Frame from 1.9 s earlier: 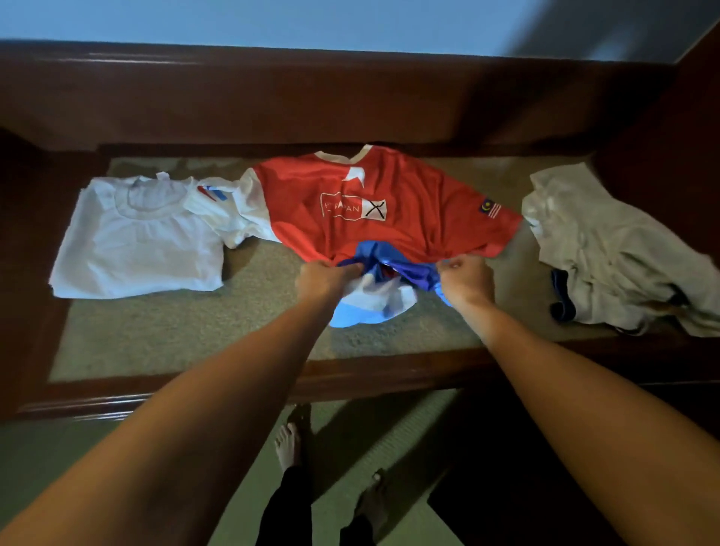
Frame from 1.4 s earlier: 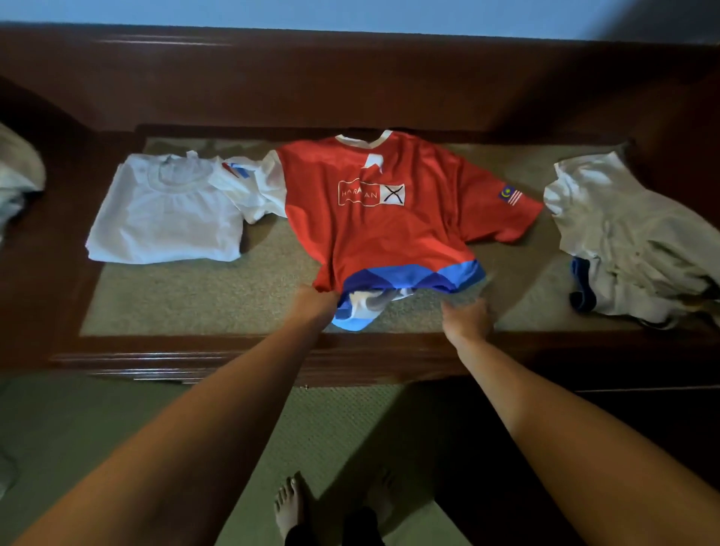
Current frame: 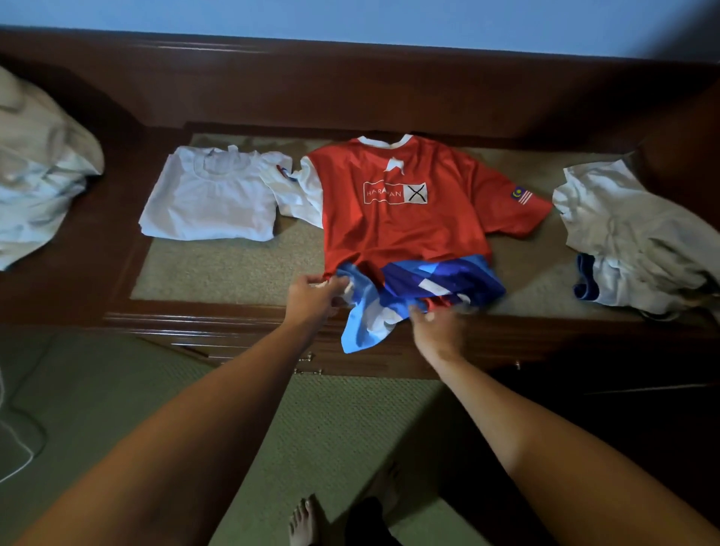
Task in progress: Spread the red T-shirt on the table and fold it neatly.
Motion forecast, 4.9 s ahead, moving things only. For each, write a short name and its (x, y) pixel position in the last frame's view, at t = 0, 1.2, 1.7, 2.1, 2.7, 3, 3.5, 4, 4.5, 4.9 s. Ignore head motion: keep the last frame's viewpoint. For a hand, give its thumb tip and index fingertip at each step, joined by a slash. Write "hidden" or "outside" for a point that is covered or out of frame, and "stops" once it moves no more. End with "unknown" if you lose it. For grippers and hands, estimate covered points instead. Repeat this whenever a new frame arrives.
red T-shirt with blue and white panels: (402, 231) (380, 260) (384, 266) (397, 255) (400, 250) (405, 250) (401, 250) (404, 255) (407, 254) (412, 242)
left hand: (347, 283)/(333, 285) (287, 346)/(279, 329) (288, 366)/(277, 339) (389, 354)/(392, 341) (463, 334)/(456, 321) (470, 313)/(465, 315) (452, 307)/(450, 318) (452, 339)/(461, 345) (450, 332)/(453, 331) (470, 263)/(473, 270)
right hand: (412, 305)/(421, 325) (371, 344)/(371, 351) (368, 384)/(374, 391) (456, 348)/(459, 345) (467, 320)/(469, 313) (480, 314)/(483, 300) (476, 315)/(491, 305) (490, 372)/(511, 371) (527, 365)/(537, 360) (528, 283)/(523, 280)

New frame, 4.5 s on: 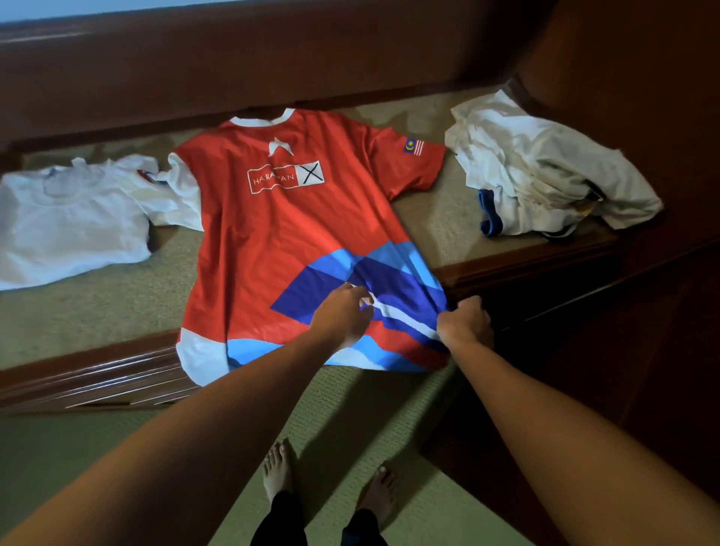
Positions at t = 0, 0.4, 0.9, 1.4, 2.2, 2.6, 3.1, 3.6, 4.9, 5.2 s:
red T-shirt with blue and white panels: (302, 236) (303, 222) (315, 222) (325, 216) (337, 223) (333, 229) (333, 229) (333, 229) (302, 224) (303, 228)
left hand: (367, 305)/(371, 303) (368, 229)/(374, 235) (345, 130)/(352, 134) (376, 122)/(373, 119) (426, 166)/(424, 151) (404, 149)/(397, 131) (402, 142)/(391, 123) (329, 126)/(324, 127) (146, 166)/(137, 180) (137, 173)/(128, 184)
right hand: (450, 315)/(460, 307) (431, 234)/(426, 233) (421, 147)/(420, 150) (438, 151)/(439, 153) (456, 134)/(462, 131) (413, 158)/(420, 139) (415, 151)/(425, 124) (341, 139)/(345, 120) (180, 158)/(177, 160) (181, 165)/(176, 162)

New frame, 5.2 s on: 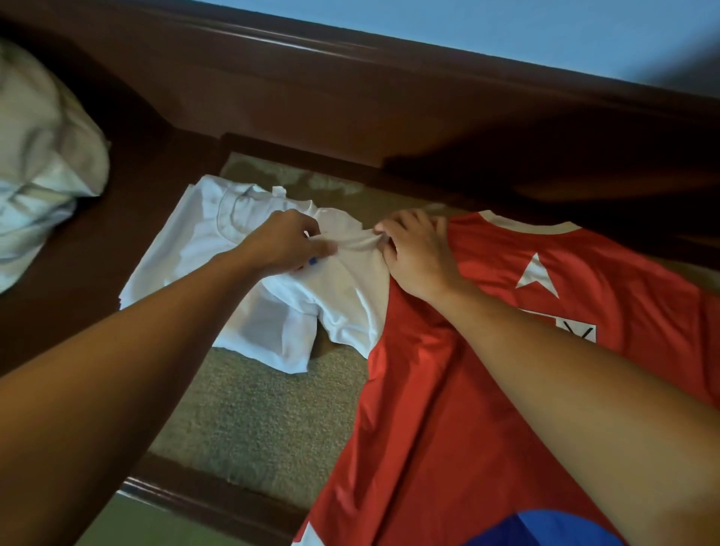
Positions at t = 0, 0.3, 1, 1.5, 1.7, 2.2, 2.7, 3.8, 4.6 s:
red T-shirt with blue and white panels: (501, 405) (505, 409) (516, 404) (532, 404) (532, 404) (532, 404) (521, 451) (531, 508) (502, 453)
left hand: (338, 245)/(321, 255) (340, 263)/(338, 257) (292, 247)/(274, 250) (329, 291)/(315, 250) (334, 296)/(316, 250) (387, 480)/(369, 419) (325, 528)/(303, 523) outside (272, 276)/(271, 252)
right hand: (387, 244)/(383, 235) (390, 248)/(384, 235) (341, 280)/(354, 242) (344, 295)/(362, 259) (368, 290)/(397, 252) (437, 509)/(460, 457) outside outside (279, 354)/(302, 338)

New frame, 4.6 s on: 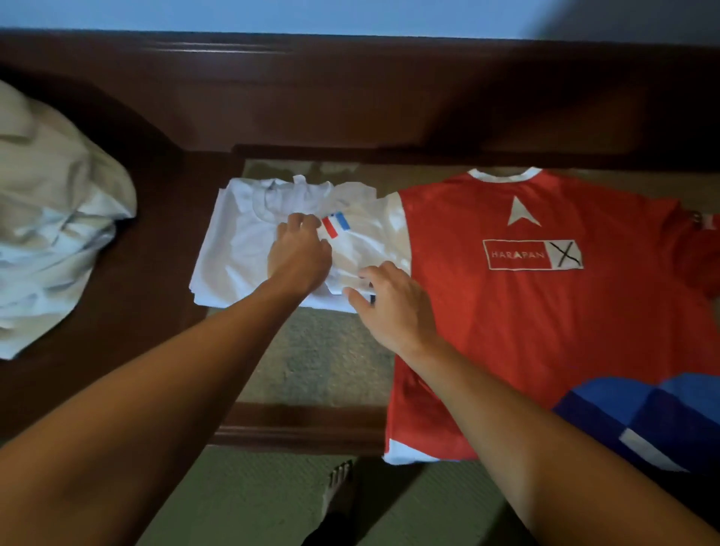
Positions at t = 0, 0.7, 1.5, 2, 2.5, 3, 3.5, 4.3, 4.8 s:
red T-shirt with blue and white panels: (540, 315) (543, 304) (565, 323) (573, 315) (576, 317) (584, 312) (590, 344) (623, 378) (620, 380)
left hand: (323, 237)/(315, 222) (368, 183)/(363, 193) (463, 202)/(475, 194) (420, 185)/(415, 182) (426, 192)/(423, 194) (471, 270)/(454, 270) (458, 406)/(431, 404) (492, 396)/(478, 408) (532, 409)/(513, 411)
right hand: (350, 292)/(362, 279) (389, 249)/(385, 247) (500, 266)/(515, 277) (521, 263)/(516, 254) (511, 250)/(515, 250) (462, 314)/(478, 331) (420, 425)/(441, 430) (471, 480)/(472, 476) (510, 523)/(492, 513)

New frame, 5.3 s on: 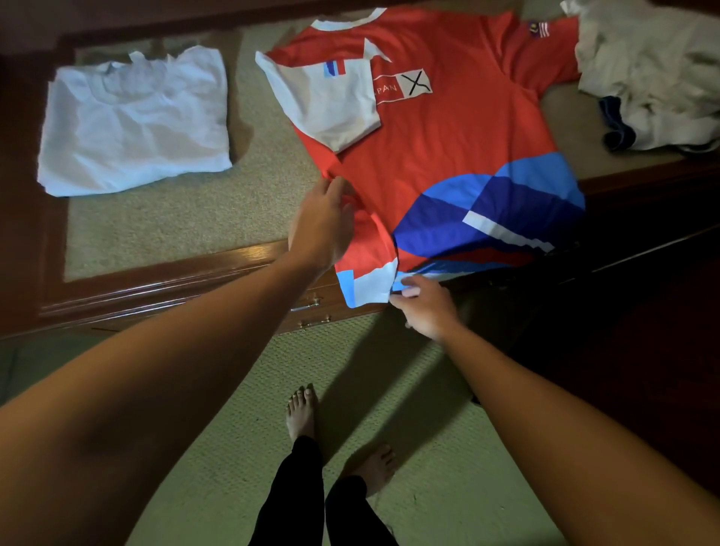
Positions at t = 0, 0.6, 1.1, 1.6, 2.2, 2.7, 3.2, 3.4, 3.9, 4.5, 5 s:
red T-shirt with blue and white panels: (439, 155) (448, 150) (440, 128) (438, 123) (432, 132) (434, 136) (429, 134) (425, 130) (425, 130) (444, 136) (460, 106)
left hand: (348, 205)/(350, 199) (378, 189)/(393, 183) (283, 70)/(292, 55) (310, 43)/(305, 47) (342, 25)/(330, 21) (299, 33)/(297, 34) (295, 29)/(298, 27) (314, 32)/(310, 24) (356, 72)/(349, 46) (521, 20)/(523, 26) outside/(542, 8)
right hand: (391, 298)/(395, 285) (398, 255)/(420, 263) (378, 124)/(389, 125) (356, 65)/(365, 79) (400, 41)/(409, 44) (418, 59)/(430, 54) (417, 52)/(425, 54) (386, 45)/(407, 20) (395, 50)/(410, 32) (567, 59)/(580, 71) (526, 31)/(528, 26)

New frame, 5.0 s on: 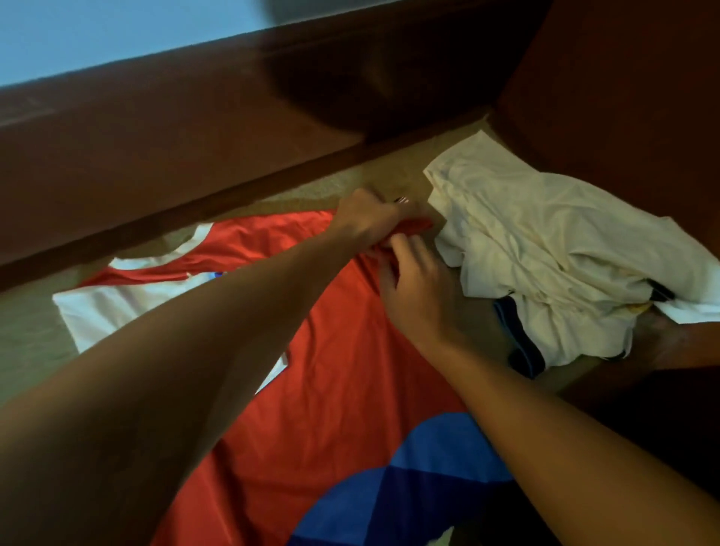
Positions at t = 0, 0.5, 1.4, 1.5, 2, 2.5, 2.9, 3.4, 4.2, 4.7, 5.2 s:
red T-shirt with blue and white panels: (321, 388) (254, 420) (226, 443) (228, 447) (255, 426) (244, 457) (245, 455) (258, 409) stops
left hand: (427, 201)/(397, 221) (289, 240)/(294, 206) (165, 314)/(172, 298) (243, 372)/(250, 361) (423, 526)/(432, 480) outside outside (290, 428)/(281, 373) (217, 327)/(206, 284) (196, 311)/(187, 266) (176, 310)/(172, 267)
right hand: (384, 262)/(385, 250) (282, 306)/(282, 263) (213, 427)/(230, 404) (269, 440)/(281, 422) (439, 545)/(456, 502) outside outside outside/(338, 541) (261, 421)/(268, 374) (228, 317)/(251, 269) (191, 315)/(218, 261)

